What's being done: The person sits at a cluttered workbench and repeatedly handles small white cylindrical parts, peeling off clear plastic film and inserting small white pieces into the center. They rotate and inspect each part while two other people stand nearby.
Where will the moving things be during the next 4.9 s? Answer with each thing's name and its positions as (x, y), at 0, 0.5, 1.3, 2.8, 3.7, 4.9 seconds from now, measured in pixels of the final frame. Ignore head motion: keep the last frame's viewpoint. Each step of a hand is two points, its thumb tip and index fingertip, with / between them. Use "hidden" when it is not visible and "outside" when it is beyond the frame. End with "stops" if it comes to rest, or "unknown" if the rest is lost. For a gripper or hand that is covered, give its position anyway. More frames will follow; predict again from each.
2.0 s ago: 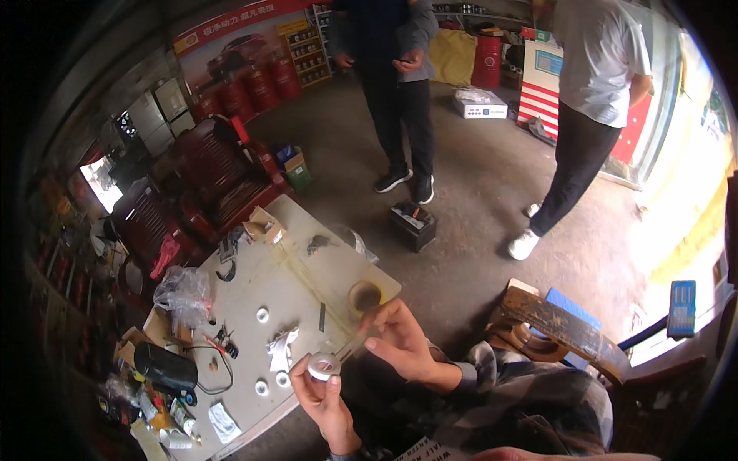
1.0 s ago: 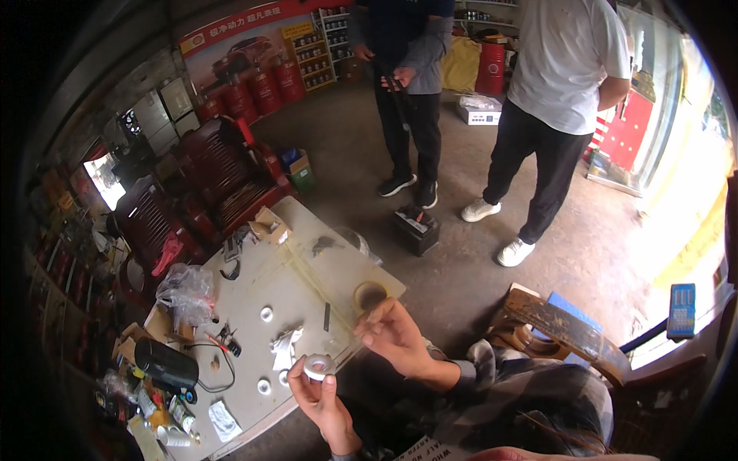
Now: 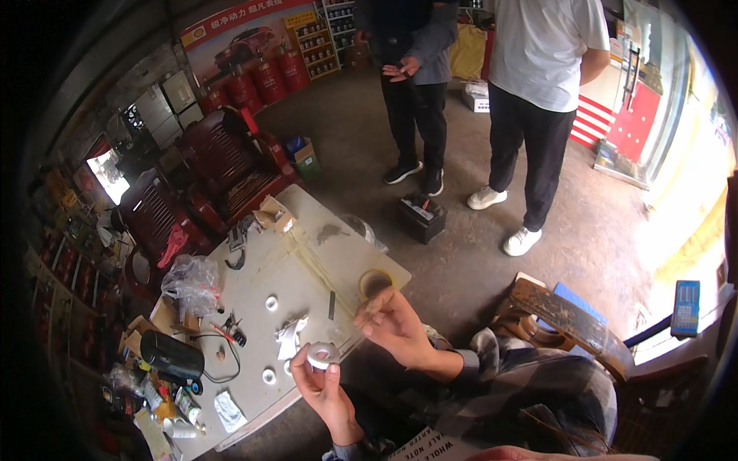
white thread seal tape spool: (322, 356) (315, 359) (306, 364) (302, 370) (309, 366) (309, 365)
scrap of clear plastic film: (360, 317) (357, 319) (333, 328) stops
right hand: (366, 331)/(373, 312) (364, 331)/(368, 313) (335, 339)/(343, 326) (336, 344)/(344, 332) (341, 336)/(348, 326) (339, 338)/(346, 327)

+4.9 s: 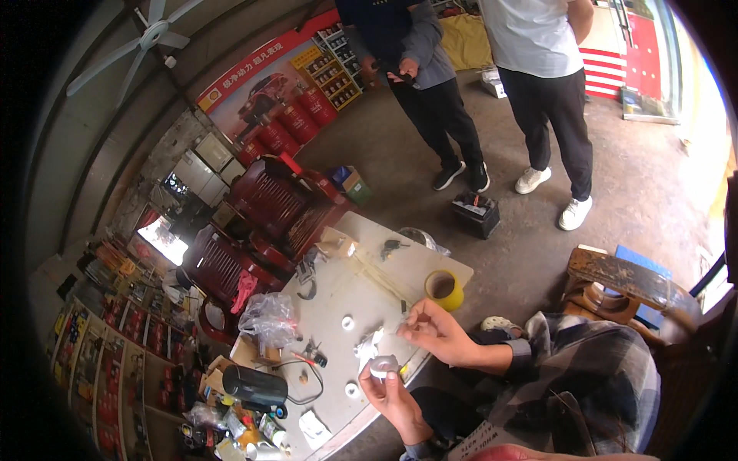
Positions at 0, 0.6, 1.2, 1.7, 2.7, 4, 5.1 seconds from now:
white thread seal tape spool: (384, 366) (384, 337) (390, 345) (394, 348) (397, 351) (398, 354) (372, 349)
scrap of clear plastic film: (405, 328) (431, 285) (412, 323) (409, 323) (408, 327) (411, 330) (418, 292)
left hand: (390, 372)/(373, 363) (397, 349)/(368, 333) (412, 351)/(370, 342) (413, 351)/(375, 348) (417, 356)/(378, 354) (416, 359)/(377, 356) (384, 359)/(357, 351)
right hand: (408, 336)/(412, 325) (427, 306)/(434, 291) (407, 333)/(414, 312) (411, 337)/(413, 315) (410, 342)/(412, 322) (411, 344)/(411, 325) (416, 313)/(424, 298)

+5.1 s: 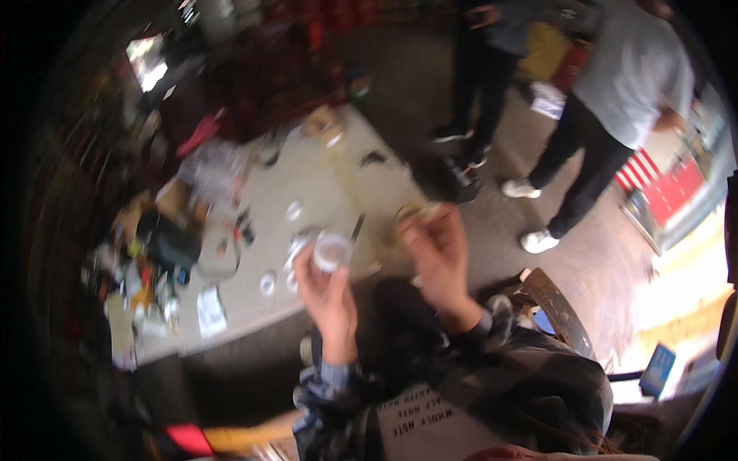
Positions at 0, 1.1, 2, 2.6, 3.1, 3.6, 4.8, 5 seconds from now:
white thread seal tape spool: (332, 251) (350, 263) (371, 260) (371, 255) (365, 259) (362, 259) (356, 260) (357, 261)
scrap of clear plastic film: (422, 213) (395, 208) (386, 232) (397, 223) (392, 229) (388, 229) (382, 231) (382, 233)
left hand: (342, 269)/(312, 245) (347, 282)/(338, 240) (373, 276)/(352, 244) (373, 270)/(355, 240) (367, 273)/(350, 245) (363, 273)/(345, 246) stops
right hand: (408, 234)/(424, 223) (367, 247)/(391, 210) (377, 258)/(390, 236) (388, 248)/(402, 232) (387, 248)/(398, 235) (383, 250)/(394, 234) stops

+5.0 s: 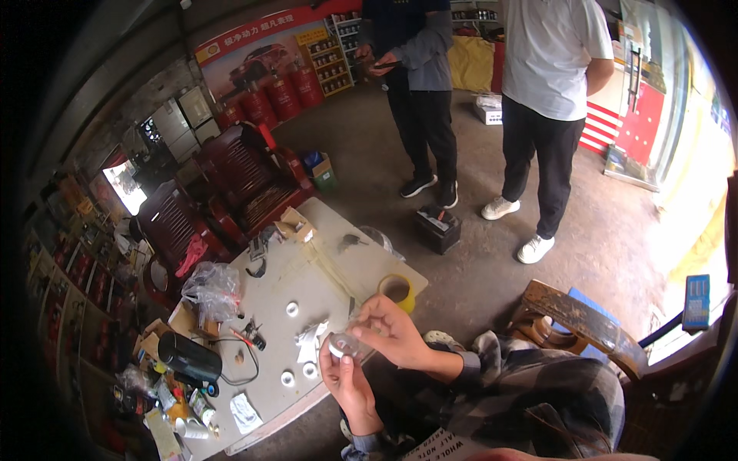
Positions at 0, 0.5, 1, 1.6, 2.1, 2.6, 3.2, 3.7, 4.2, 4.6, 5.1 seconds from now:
white thread seal tape spool: (343, 345) (344, 344) (308, 332) (318, 348) (324, 347) (327, 344) (338, 351) (346, 353) (354, 356) (360, 356) (364, 358)
scrap of clear plastic film: (354, 317) (356, 317) (360, 283) (324, 306) (322, 321) (325, 317) (327, 326) (334, 316) (341, 320) (348, 324) (350, 320)
left hand: (348, 356)/(330, 337) (349, 355)/(331, 336) (330, 336)/(272, 329) (337, 352)/(290, 344) (343, 353)/(297, 342) (344, 353)/(302, 341) (354, 360)/(318, 347) (359, 362)/(327, 347) (367, 364)/(334, 348) (373, 363)/(341, 347) (375, 364)/(345, 348)
right hand: (358, 332)/(361, 319) (361, 332)/(365, 319) (356, 307)/(363, 291) (323, 335)/(329, 309) (327, 335)/(329, 308) (332, 331)/(333, 306) (338, 345)/(337, 320) (344, 346)/(339, 322) (349, 340)/(345, 324) (354, 341)/(349, 323) (360, 342)/(352, 326)

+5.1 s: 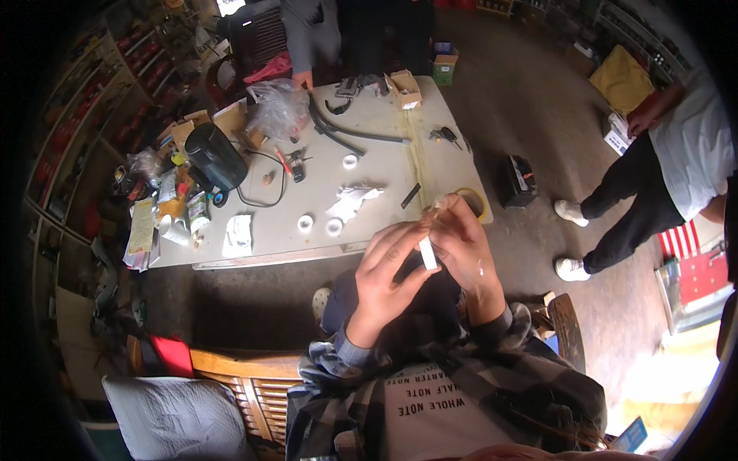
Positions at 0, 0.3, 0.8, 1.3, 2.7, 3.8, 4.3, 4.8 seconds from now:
white thread seal tape spool: (428, 252) (423, 247) (400, 238) (410, 242) (415, 250) (405, 247) (422, 258) (426, 263)
scrap of clear plastic film: (438, 205) (450, 208) (457, 194) (465, 188) (461, 201) (457, 202) (439, 202) (451, 200)
left hand: (432, 265)/(423, 230) (433, 262)/(417, 227) (400, 258)/(391, 214) (406, 265)/(405, 220) (412, 260)/(414, 240) (417, 261)/(397, 238) (432, 271)/(411, 241) (433, 283)/(418, 248)
right hand: (432, 234)/(436, 212) (442, 231)/(449, 210) (442, 223)/(453, 198) (455, 218)/(466, 195) (437, 253)/(449, 223) (431, 257)/(453, 246) (421, 241)/(437, 229) (430, 248)/(449, 231)

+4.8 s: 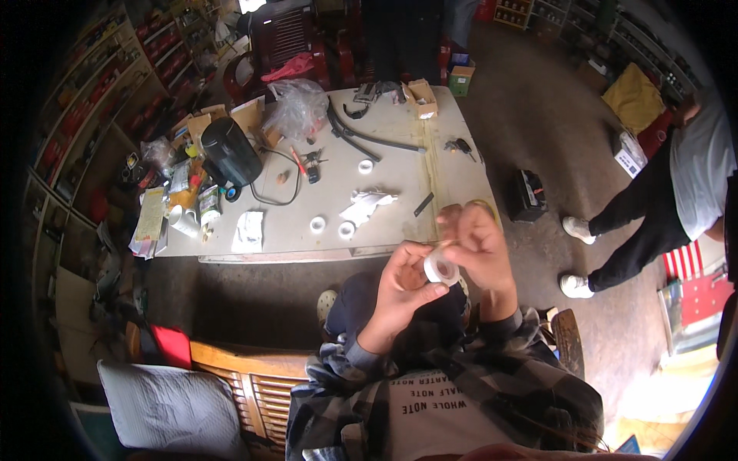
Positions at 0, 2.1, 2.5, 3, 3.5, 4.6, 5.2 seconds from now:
white thread seal tape spool: (441, 269) (433, 277) (426, 281) (430, 280) (415, 271) (428, 270) (429, 268)
scrap of clear plastic film: (468, 209) hidden hidden hidden hidden (441, 220) (440, 213)
left hand: (446, 288)/(432, 254) (444, 302)/(419, 261) (439, 305)/(413, 264) (442, 304)/(418, 263) (432, 293)/(405, 255) (437, 293)/(413, 247) (434, 293)/(417, 247)
right hand: (445, 254)/(465, 239) (605, 419)/(581, 394) (583, 440)/(574, 420) (576, 449)/(570, 427) (599, 395)/(564, 375) (428, 248)/(443, 227) (430, 246)/(443, 224)

